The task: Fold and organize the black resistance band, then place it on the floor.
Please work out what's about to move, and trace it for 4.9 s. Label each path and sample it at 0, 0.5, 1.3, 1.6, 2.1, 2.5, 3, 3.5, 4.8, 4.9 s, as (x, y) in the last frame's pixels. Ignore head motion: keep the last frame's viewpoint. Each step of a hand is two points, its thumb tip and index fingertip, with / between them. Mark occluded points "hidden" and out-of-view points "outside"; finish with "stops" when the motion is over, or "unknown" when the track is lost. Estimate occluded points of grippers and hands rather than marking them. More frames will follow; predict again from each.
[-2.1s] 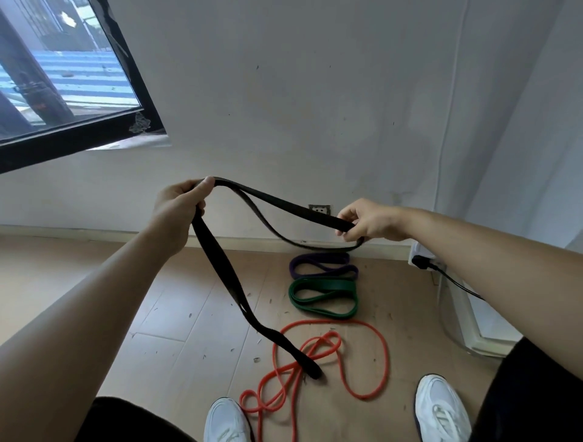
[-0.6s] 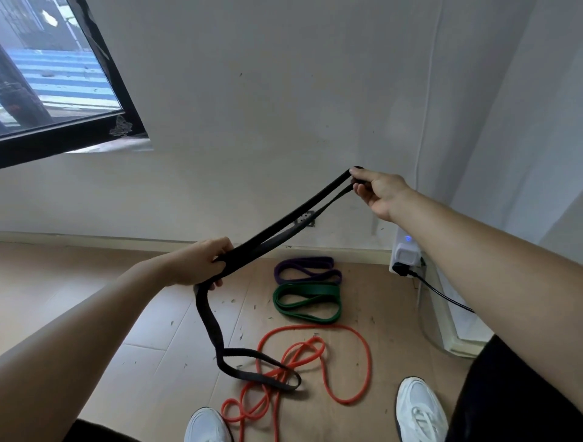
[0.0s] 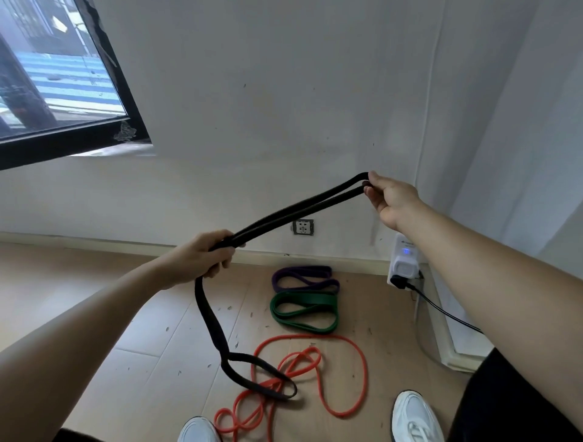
black resistance band: (235, 241) (249, 251) (254, 213) (264, 196) (292, 189) (281, 222) (305, 198) (315, 194) (344, 206) (346, 205)
left hand: (232, 251)/(242, 251) (253, 249)/(269, 253) (257, 237)/(262, 236) (262, 204)/(269, 191) (278, 247)/(276, 242) (282, 236)/(278, 230) (281, 281)/(283, 280) (257, 333)/(257, 333) (216, 332)/(221, 333) (210, 332)/(214, 334)
right hand: (368, 173)/(370, 179) (318, 219)/(310, 208) (306, 186)/(304, 182) (289, 224)/(284, 212) (287, 196)/(285, 195) (280, 232)/(285, 222) (298, 212)/(301, 206) (312, 201)/(318, 198) (367, 178)/(373, 182) (370, 178)/(375, 182)

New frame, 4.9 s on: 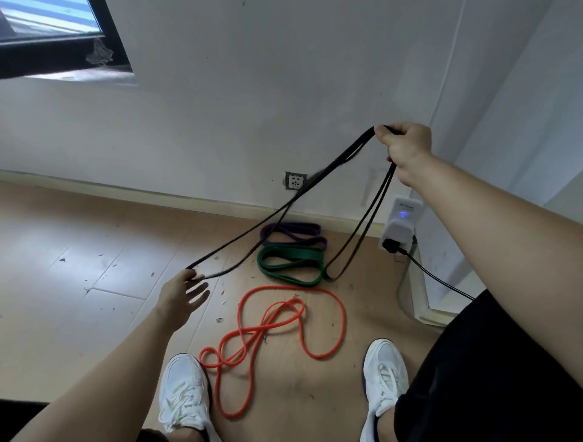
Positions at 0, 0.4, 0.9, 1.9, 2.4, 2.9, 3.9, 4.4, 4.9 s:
black resistance band: (346, 155) (333, 151) (301, 141) (294, 152) (271, 165) (260, 171) (279, 170) (284, 163) (276, 179)
left hand: (197, 276)/(201, 278) (197, 297)/(198, 290) (247, 239)/(249, 233) (285, 121)/(293, 102) (258, 74)/(259, 54) (215, 35)/(217, 22) (179, 179)/(189, 168) (200, 214)/(204, 210) (266, 187)/(270, 167)
right hand: (375, 127)/(380, 132) (354, 132)/(356, 132) (298, 153)/(296, 147) (274, 187)/(268, 170) (255, 208)/(247, 189) (253, 213)/(256, 210) (283, 185)/(288, 185) (292, 177)/(291, 171) (276, 189)/(270, 176)

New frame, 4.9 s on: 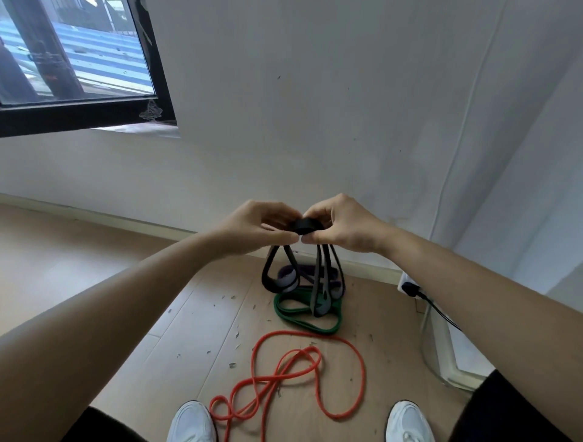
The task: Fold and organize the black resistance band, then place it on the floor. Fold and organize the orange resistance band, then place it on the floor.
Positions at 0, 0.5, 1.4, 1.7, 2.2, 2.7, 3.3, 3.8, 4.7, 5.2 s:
black resistance band: (306, 232) (300, 239) (266, 258) (261, 261) (245, 289) (257, 291) stops
orange resistance band: (280, 376) (280, 376) (280, 376) (280, 376) (280, 376) (280, 376) (280, 376) (280, 376) (280, 388) (282, 365)
left hand: (295, 239)/(300, 219) (296, 240)/(296, 229) (269, 231)/(269, 224) (260, 248)/(256, 245) (245, 276)/(243, 278) (254, 281)/(252, 282) (252, 289)/(250, 281) (255, 311)/(255, 309) (259, 391)/(258, 388) (273, 315)/(270, 313)
right hand: (304, 241)/(299, 228) (305, 251)/(298, 226) (283, 222)/(280, 213) (277, 228)/(276, 222) (259, 269)/(260, 266) (268, 270)/(269, 270) (271, 273)/(275, 267) (285, 292)/(286, 293) (312, 388)/(312, 385) (285, 322)/(277, 303)

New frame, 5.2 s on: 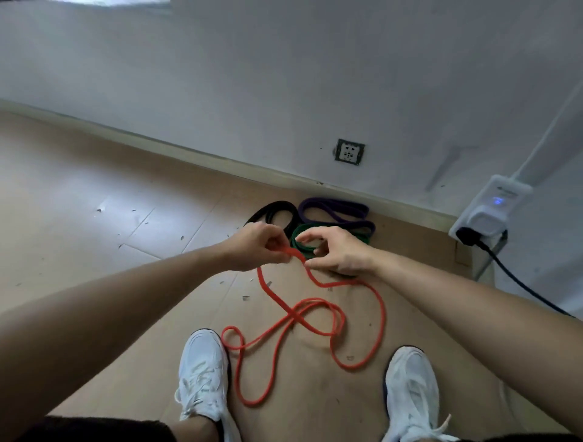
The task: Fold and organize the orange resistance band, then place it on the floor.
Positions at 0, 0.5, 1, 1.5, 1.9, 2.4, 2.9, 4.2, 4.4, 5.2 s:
orange resistance band: (296, 312) (335, 300) (358, 281) (355, 283) (366, 274) (355, 257) (351, 219) (348, 181) (360, 170) (332, 105)
left hand: (289, 258)/(285, 254) (301, 157)/(303, 156) (255, 148)/(267, 140) (208, 163)/(213, 161) (256, 226)/(258, 216) (329, 160)/(332, 172) (230, 58)/(248, 70) (298, 84)/(310, 95) (257, 60)/(275, 64) (311, 101)/(320, 124)
right hand: (303, 267)/(295, 243) (301, 215)/(293, 195) (339, 226)/(337, 223) (349, 225)/(343, 218) (346, 179)/(339, 180) (337, 186)/(333, 164) (337, 192)/(336, 192) (331, 152)/(327, 153) (343, 155)/(339, 152) (327, 113)/(315, 113)

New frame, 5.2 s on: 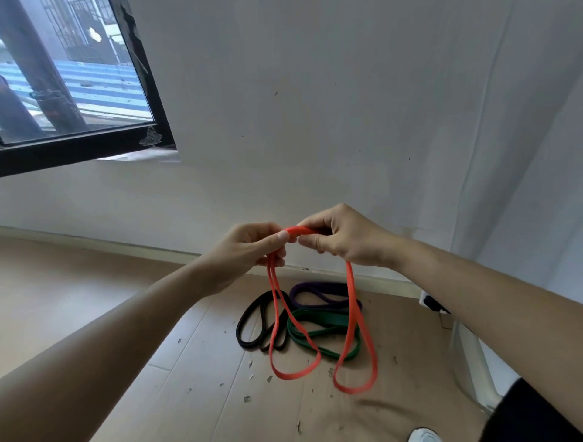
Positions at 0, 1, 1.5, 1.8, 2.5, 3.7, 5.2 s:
orange resistance band: (301, 231) (301, 243) (277, 223) (280, 239) (243, 255) (249, 268) (270, 295)
left hand: (286, 235)/(295, 244) (288, 237)/(286, 252) (240, 193)/(247, 211) (228, 214)/(236, 229) (192, 228)/(195, 231) (249, 239)/(253, 244) (286, 256)/(278, 262)
right hand: (298, 238)/(290, 238) (309, 262)/(306, 261) (334, 287)/(329, 284) (330, 275)/(322, 274) (348, 257)/(344, 255) (345, 277)/(340, 274) (286, 269)/(281, 248)

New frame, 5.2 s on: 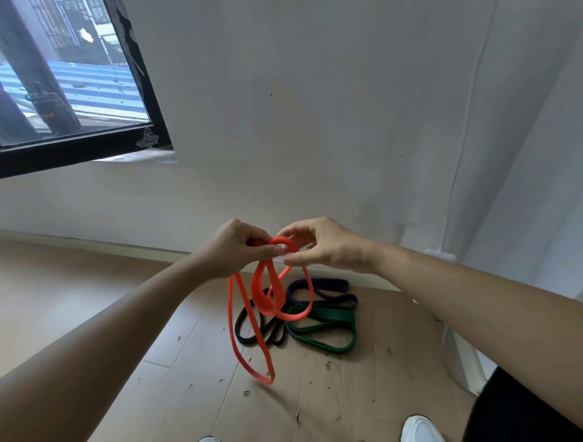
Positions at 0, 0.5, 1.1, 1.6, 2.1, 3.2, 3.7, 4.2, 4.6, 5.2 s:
orange resistance band: (269, 287) (258, 249) (273, 280) (275, 286) (267, 279) (265, 271) (284, 273) (282, 279) (285, 295) (274, 287)
left hand: (283, 250)/(276, 257) (246, 235)/(253, 222) (261, 229)/(266, 222) (258, 226)/(260, 212) (263, 202)/(261, 190) (181, 165)/(182, 161) (168, 282)/(177, 271) (222, 314)/(233, 299) (282, 280)/(281, 267) (259, 260)/(260, 254)
right hand: (284, 262)/(278, 243) (337, 294)/(336, 293) (298, 321)/(295, 305) (264, 247)/(263, 236) (250, 264)/(244, 254) (271, 295)/(269, 293) (294, 282)/(291, 284) (279, 269)/(277, 269) (278, 280)/(281, 257) (274, 271)/(275, 261)

